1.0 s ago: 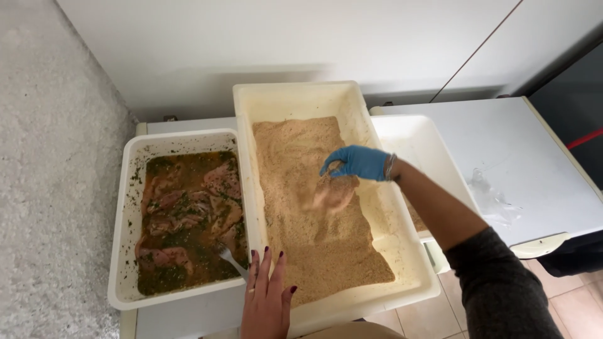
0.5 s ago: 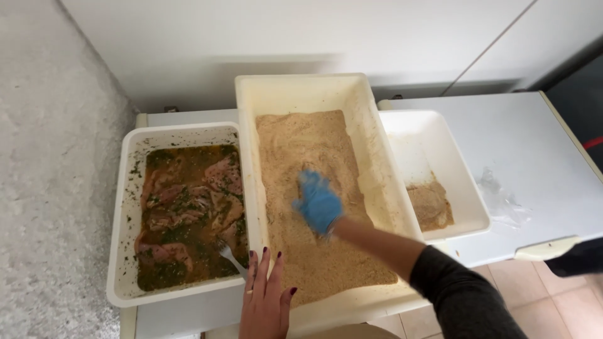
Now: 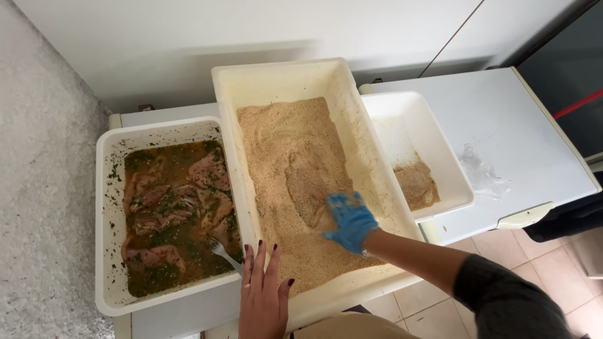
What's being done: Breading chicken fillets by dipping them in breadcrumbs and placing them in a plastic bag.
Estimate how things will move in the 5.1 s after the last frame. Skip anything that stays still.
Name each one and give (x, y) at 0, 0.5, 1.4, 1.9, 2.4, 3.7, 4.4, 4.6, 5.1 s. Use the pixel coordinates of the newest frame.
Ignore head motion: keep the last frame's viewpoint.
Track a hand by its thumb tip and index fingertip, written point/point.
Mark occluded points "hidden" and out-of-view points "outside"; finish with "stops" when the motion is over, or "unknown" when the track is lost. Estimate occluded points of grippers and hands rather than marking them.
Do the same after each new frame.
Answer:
breaded chicken fillet: (307, 188) (307, 188) (308, 191) (306, 187) (308, 198) (316, 189) (317, 189) (316, 191) (319, 195)
right hand: (323, 234)/(330, 198) (323, 244)/(324, 219) (306, 195)/(303, 189) (310, 222)/(317, 223) (285, 188)/(293, 190) (303, 143)/(305, 144) (310, 216)/(312, 213) (319, 226)/(322, 223) (324, 209)/(310, 204)

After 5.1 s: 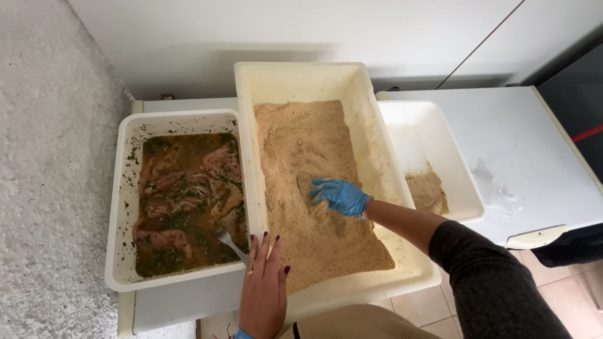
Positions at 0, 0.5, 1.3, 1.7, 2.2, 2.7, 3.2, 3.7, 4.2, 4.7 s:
breaded chicken fillet: (323, 193) (333, 197) (325, 270) (327, 212) (325, 214) (319, 204) (324, 206) (320, 196) (317, 195) (322, 199)
left hand: (283, 267)/(278, 240) (282, 275)/(277, 249) (280, 263)/(276, 237) (278, 265)/(273, 239) (278, 271)/(274, 245) (282, 278)/(283, 256) (287, 273)/(287, 249) (282, 274)/(284, 245) (279, 272)/(284, 246) (282, 277)/(285, 253)
right hand: (327, 208)/(314, 202) (332, 162)/(325, 156) (307, 260)/(296, 251) (323, 206)/(322, 201) (315, 228)/(319, 227) (304, 185)/(311, 190) (299, 191)/(307, 194) (317, 240)/(323, 240) (301, 200)/(307, 203) (313, 168)/(318, 168)

